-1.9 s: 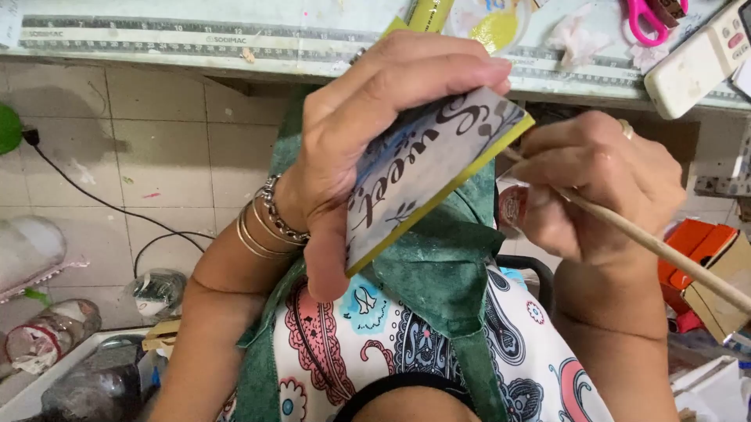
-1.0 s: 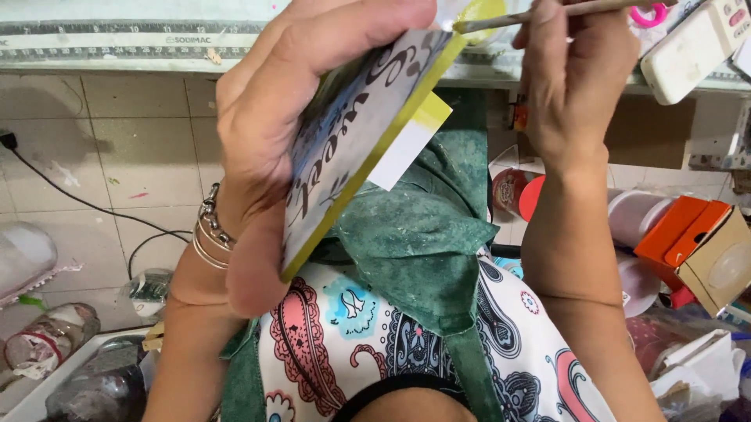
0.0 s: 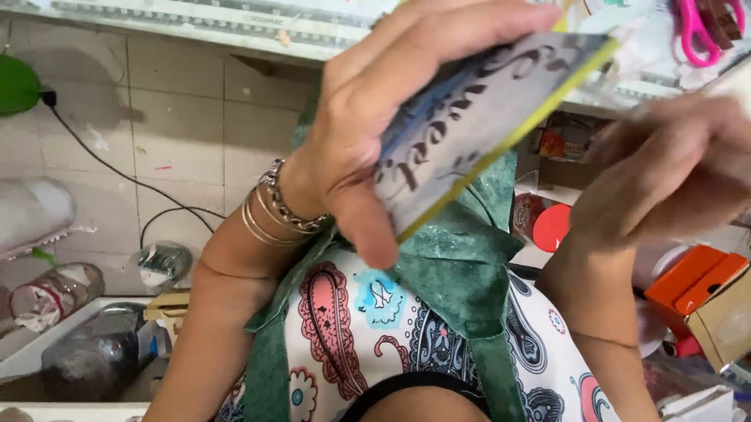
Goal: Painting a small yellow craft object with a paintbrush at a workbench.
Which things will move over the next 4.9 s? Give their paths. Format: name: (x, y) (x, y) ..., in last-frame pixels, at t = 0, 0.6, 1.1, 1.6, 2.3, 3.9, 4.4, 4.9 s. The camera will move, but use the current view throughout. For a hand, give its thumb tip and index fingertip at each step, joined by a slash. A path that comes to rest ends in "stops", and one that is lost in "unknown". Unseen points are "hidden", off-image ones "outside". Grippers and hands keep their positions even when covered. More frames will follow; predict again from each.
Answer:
yellow wooden craft stand with 'Sweet' lettering: (487, 123) (510, 174) (508, 176) (511, 184) (488, 166) (377, 63) (362, 32) (308, 38)
wooden-handled paintbrush: (657, 99) (668, 209) (675, 235) (702, 221) (684, 199) hidden hidden hidden
left hand: (363, 272)/(511, 16) (391, 309)/(556, 71) (359, 317)/(547, 75) (374, 321)/(555, 78) (348, 306)/(545, 55) (230, 17)/outside (222, 31)/outside (187, 43)/outside
right hand: (694, 116)/(624, 135) (582, 156)/(596, 164) (582, 176)/(596, 166) (597, 153)/(617, 158) (627, 158)/(628, 155) outside outside outside

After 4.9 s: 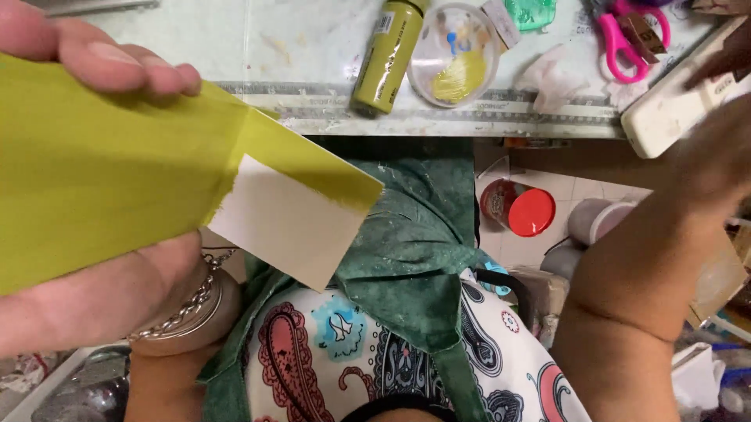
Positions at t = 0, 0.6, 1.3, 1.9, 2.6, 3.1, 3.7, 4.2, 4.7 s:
yellow wooden craft stand with 'Sweet' lettering: (164, 182) (160, 174) (133, 193) (224, 230) (269, 294) (194, 360) (72, 203) (94, 185) (88, 197)
wooden-handled paintbrush: hidden (583, 82) (521, 86) (475, 225) (508, 270) (524, 298) (535, 395) (472, 364) (465, 360)
left hand: outside/(81, 73) (87, 214)/(28, 139) outside/(6, 123) outside/(223, 129) outside/(271, 214) unknown
right hand: outside/(718, 64) (539, 73)/(533, 73) (541, 85)/(537, 78) (431, 222)/(428, 191) (444, 236)/(452, 226) (458, 267)/(474, 248) (525, 409)/(535, 374) (436, 323)/(447, 336) (432, 317)/(444, 340)

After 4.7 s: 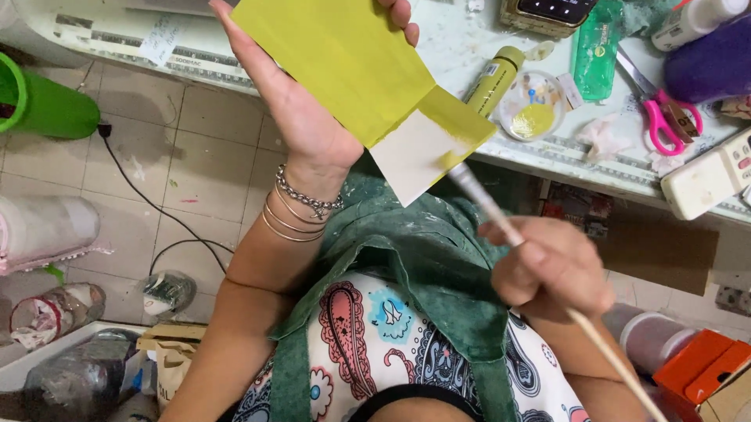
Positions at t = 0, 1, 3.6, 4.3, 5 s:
yellow wooden craft stand with 'Sweet' lettering: (364, 76) (358, 85) (409, 67) stops
wooden-handled paintbrush: (546, 275) (520, 299) (513, 122) (565, 258) (537, 296)
yellow-green paint bottle: (494, 82) (494, 82) (488, 89) (522, 195) (544, 236)
left hand: (218, 16)/outside (222, 28)/outside (322, 95)/(298, 23) (443, 198)/(448, 162) (475, 242)/(475, 212)
right hand: (519, 245)/(533, 252) (494, 272)/(504, 282) (447, 117)/(494, 114) (532, 217)/(576, 205) (530, 238)/(569, 210)

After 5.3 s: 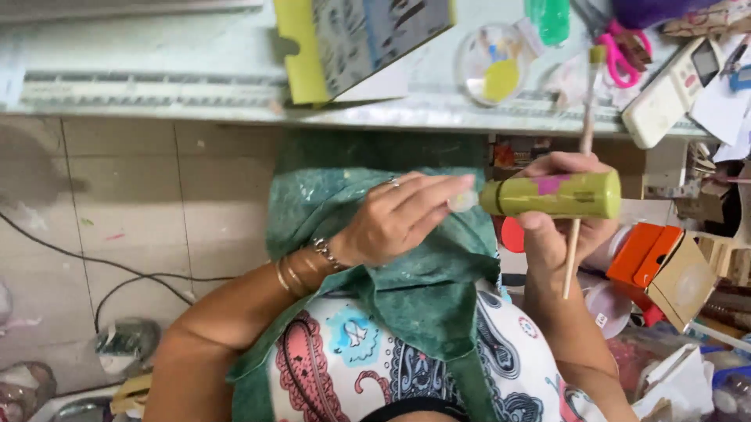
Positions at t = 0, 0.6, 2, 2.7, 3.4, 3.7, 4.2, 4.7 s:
wooden-handled paintbrush: (582, 176) (604, 96) (612, 96) (613, 113) (593, 129) (607, 102) (577, 98) (574, 157)
yellow-green paint bottle: (552, 196) (589, 45) (596, 43) (593, 59) (581, 91) (585, 52) (553, 53) (549, 145)
left hand: (449, 206)/(465, 181) (445, 183)/(418, 197) (438, 182)/(408, 196) (438, 177)/(411, 192) (440, 181)/(412, 196) (442, 185)/(409, 198) (442, 184)/(406, 199) (510, 185)/(521, 128)
right hand: (523, 217)/(561, 164) (581, 41)/(594, 36) (576, 51)/(625, 16) (586, 58)/(616, 44) (562, 93)/(596, 76) (577, 58)/(602, 42) (546, 50)/(570, 41) (559, 155)/(576, 124)

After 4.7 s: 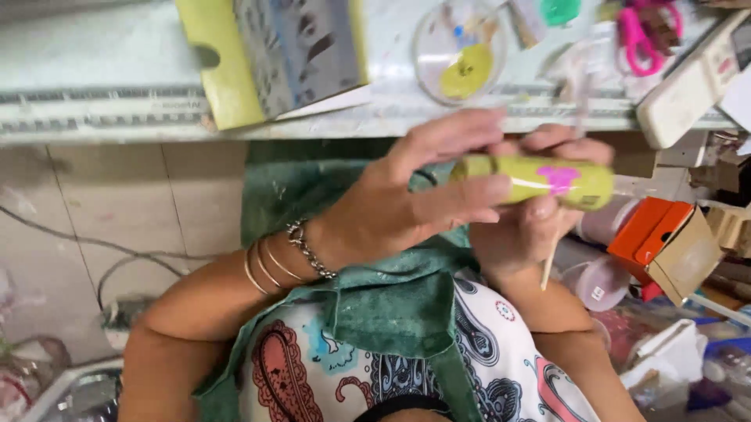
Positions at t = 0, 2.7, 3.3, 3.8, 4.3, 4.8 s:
yellow wooden craft stand with 'Sweet' lettering: (282, 59) (282, 59) (282, 59) (282, 59) (282, 59) (283, 30)
wooden-handled paintbrush: (563, 199) (676, 2) (624, 93) (579, 85) (579, 68) (658, 102)
yellow-green paint bottle: (534, 183) hidden hidden hidden hidden (736, 32)
left hand: (490, 215)/(493, 179) (272, 176)/(198, 25) (260, 120)/(199, 20) (255, 122)/(150, 12) (345, 150)/outside (377, 154)/outside
right hand: (545, 197)/(571, 155) (721, 59)/(684, 71) (624, 83)/(617, 84) (629, 87)/(601, 96) (636, 82)/(612, 79) (651, 87)/(644, 83)

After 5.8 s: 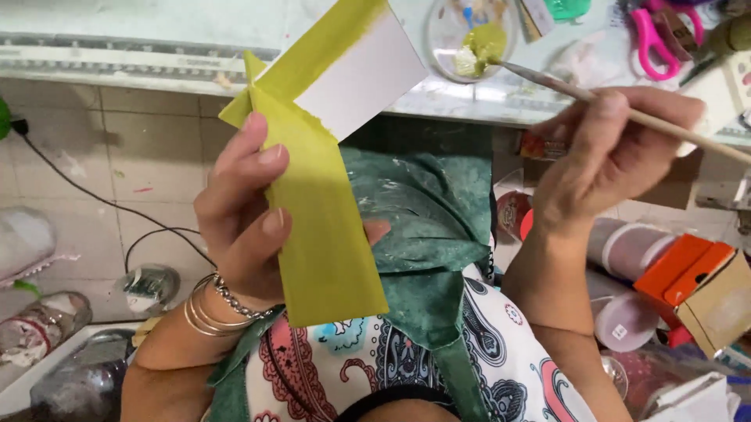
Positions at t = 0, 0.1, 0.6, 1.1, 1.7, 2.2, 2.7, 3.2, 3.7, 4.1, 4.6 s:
wooden-handled paintbrush: (622, 113) (615, 102) (609, 102) (611, 101) (514, 220) (532, 191) (467, 269) (479, 270) (499, 254) (535, 234) (465, 265)
left hand: (370, 222)/(278, 215) (373, 225)/(275, 210) (376, 232)/(278, 199) (376, 232)/(283, 203) (379, 248)/(302, 222) (379, 250)/(305, 224) (369, 259)/(296, 222) (372, 256)/(295, 220) (378, 259)/(293, 227) (379, 258)/(288, 231) (381, 250)/(281, 223)
right hand: (619, 100)/(613, 106) (605, 90)/(597, 99) (600, 90)/(594, 91) (603, 88)/(594, 88) (513, 222)/(529, 217) (532, 178)/(535, 184) (429, 239)/(433, 234) (446, 249)/(447, 244) (474, 238)/(488, 242) (516, 212)/(517, 221) (454, 242)/(467, 250)

